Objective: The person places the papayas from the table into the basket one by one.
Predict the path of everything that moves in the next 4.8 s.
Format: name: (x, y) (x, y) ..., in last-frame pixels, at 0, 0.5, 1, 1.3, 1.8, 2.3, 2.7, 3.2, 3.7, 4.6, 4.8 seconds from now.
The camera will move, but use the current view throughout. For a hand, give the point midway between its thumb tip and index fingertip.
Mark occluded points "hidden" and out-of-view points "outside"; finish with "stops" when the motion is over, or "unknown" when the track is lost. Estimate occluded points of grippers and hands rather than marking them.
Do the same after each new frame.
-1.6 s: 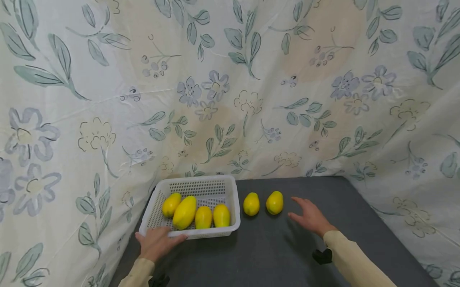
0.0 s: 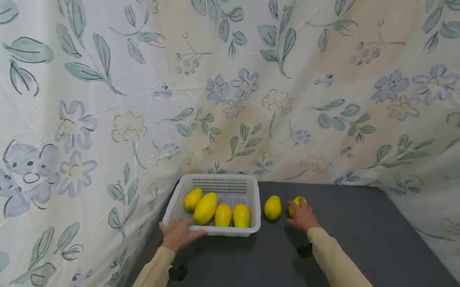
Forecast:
yellow papaya: (298, 207) (299, 209) (299, 211) (304, 206) (320, 205) (321, 205) (321, 203) (320, 203) (294, 194) (239, 213) (230, 220)
right hand: (291, 212) (295, 214) (299, 215) (305, 212) (320, 210) (321, 210) (321, 209) (321, 208) (294, 199) (240, 214) (243, 213)

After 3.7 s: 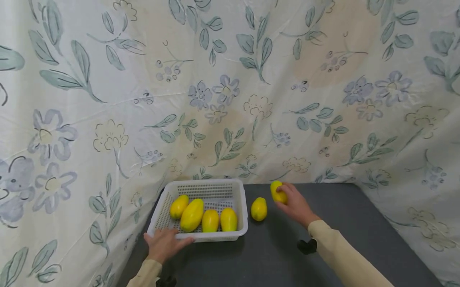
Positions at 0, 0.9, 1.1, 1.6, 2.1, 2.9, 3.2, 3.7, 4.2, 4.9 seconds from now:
yellow papaya: (278, 193) (226, 215) (218, 223) stops
right hand: (278, 198) (227, 216) (230, 215) (237, 213) (250, 211) (311, 218) (312, 219) (309, 220) (306, 219) (265, 208)

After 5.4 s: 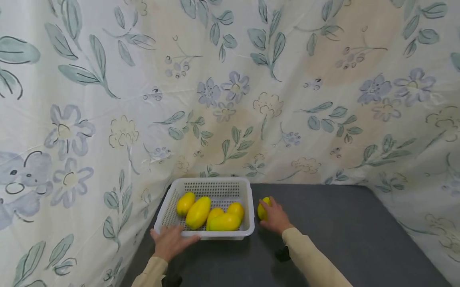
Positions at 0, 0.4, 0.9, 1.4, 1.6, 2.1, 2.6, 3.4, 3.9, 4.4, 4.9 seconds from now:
yellow papaya: (265, 209) (266, 210) (267, 211) (273, 206) (278, 199) (284, 195) (278, 194) (237, 199) (220, 201) stops
right hand: (263, 213) (263, 216) (265, 217) (274, 210) (280, 202) (286, 199) (279, 197) (239, 205) (246, 206) (248, 206) (265, 205)

